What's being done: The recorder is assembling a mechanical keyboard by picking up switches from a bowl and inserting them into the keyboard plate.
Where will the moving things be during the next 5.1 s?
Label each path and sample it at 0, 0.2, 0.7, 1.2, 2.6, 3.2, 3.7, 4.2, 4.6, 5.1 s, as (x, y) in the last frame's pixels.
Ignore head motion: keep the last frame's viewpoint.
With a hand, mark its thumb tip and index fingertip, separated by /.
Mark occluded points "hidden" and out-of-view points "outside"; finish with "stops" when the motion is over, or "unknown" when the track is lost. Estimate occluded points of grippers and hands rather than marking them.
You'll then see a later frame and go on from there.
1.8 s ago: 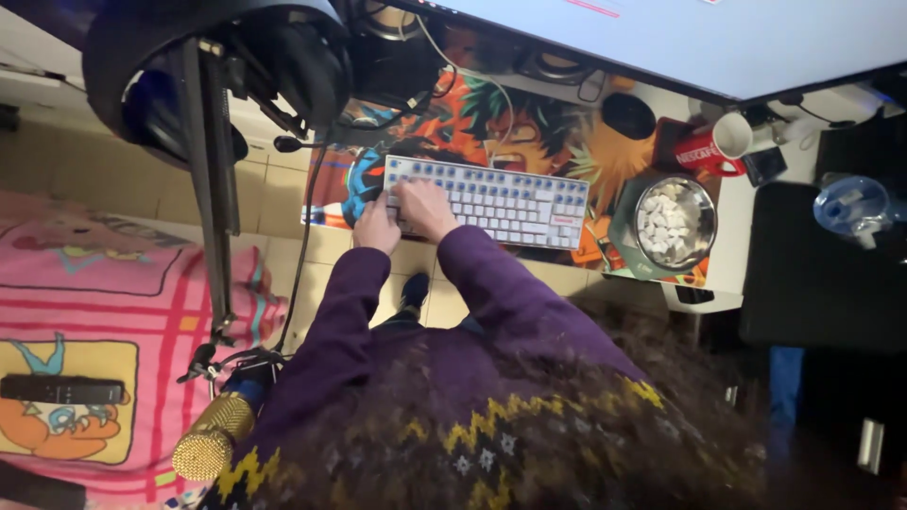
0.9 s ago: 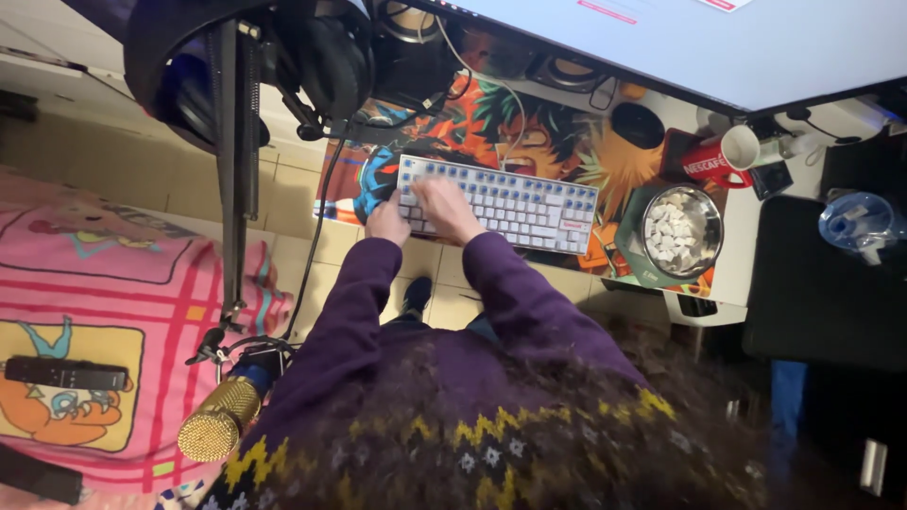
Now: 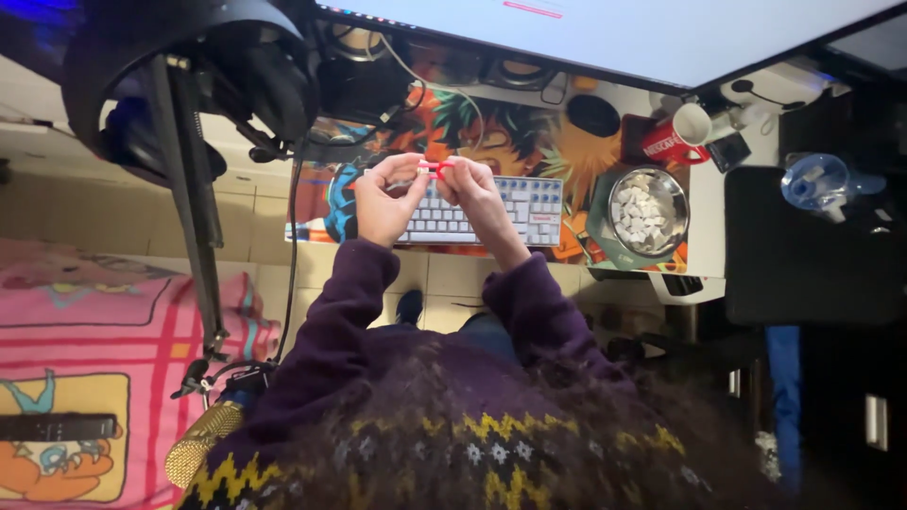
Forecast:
red keycap puller: (441, 167) (451, 190) (478, 173) (478, 173) (594, 192) (743, 226) (807, 195) (710, 183) (649, 177) (595, 186)
white keycap: (425, 167) (412, 157) (460, 189) (466, 186) (567, 195) hidden hidden hidden hidden hidden
left hand: (427, 175)/(423, 158) (417, 164)/(411, 150) (462, 198)/(470, 172) (468, 195)/(457, 158) (508, 176)/(505, 182) (656, 208)/(654, 205) (685, 200)/(681, 198) (639, 199)/(636, 198) (559, 197)/(555, 199) (430, 202)/(424, 201)
right hand: (458, 157)/(458, 187) (475, 170)/(472, 198) (470, 189)/(463, 186) (476, 187)/(465, 186) (566, 204)/(580, 194) (735, 232)/(738, 229) (794, 204)/(789, 201) (707, 190)/(696, 195) (650, 188)/(638, 203) (621, 181)/(605, 203)

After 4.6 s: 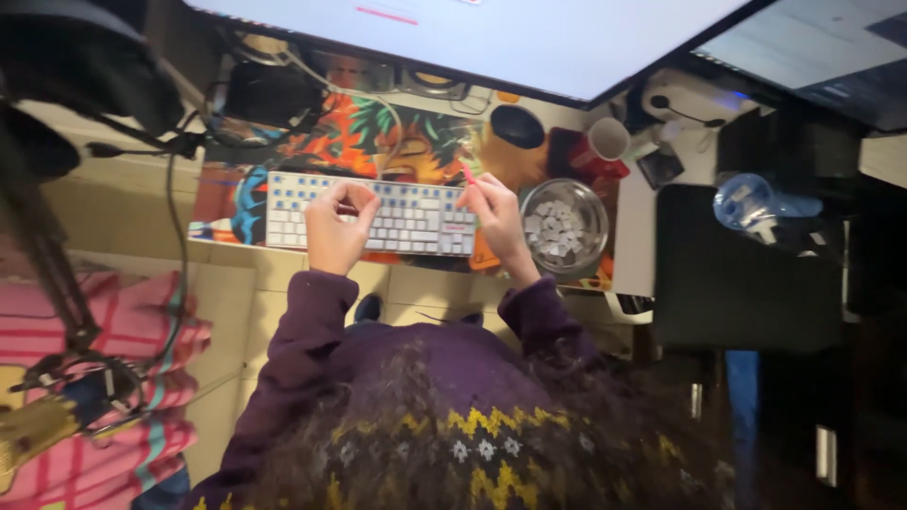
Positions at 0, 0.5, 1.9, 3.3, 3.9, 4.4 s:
red keycap puller: (471, 180) (421, 188) hidden hidden hidden (233, 155)
left hand: (375, 199)/(370, 201) (251, 203)/(242, 202) (274, 216)/(271, 207) (294, 250)/(251, 202) (308, 254)/(244, 197) (308, 251)/(247, 195)
right hand: (471, 191)/(465, 206) (447, 184)/(430, 206) (475, 198)/(477, 206) (280, 209)/(291, 216) (271, 209)/(284, 218) (239, 149)/(245, 160)

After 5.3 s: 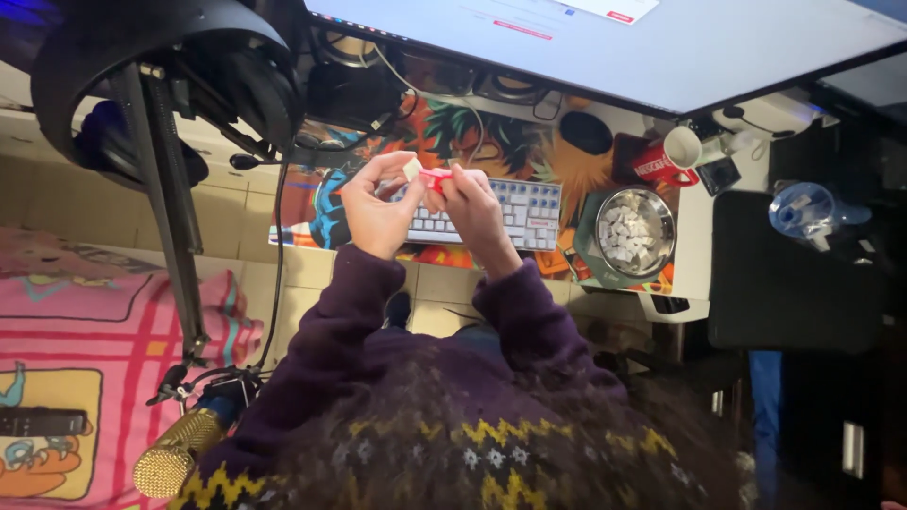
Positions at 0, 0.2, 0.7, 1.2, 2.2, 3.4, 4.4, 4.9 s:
red keycap puller: (435, 178) (458, 177) (463, 169) (483, 179) (625, 210) (750, 184) (444, 205) (390, 200)
white keycap: (412, 170) (398, 166) (441, 183) (458, 188) (614, 208) hidden hidden hidden
left hand: (423, 176)/(412, 155) (410, 173)/(398, 149) (445, 190)/(444, 164) (457, 201)/(457, 177) (617, 217)/(632, 199) (705, 184)/(707, 179) (352, 226)/(346, 221) (353, 237)/(343, 224)
right hand: (453, 174)/(445, 194) (480, 172)/(467, 204) (451, 190)/(442, 183) (468, 197)/(462, 193) (607, 217)/(605, 212) (744, 191)/(738, 195) (452, 198)/(450, 215) (388, 190)/(396, 206)

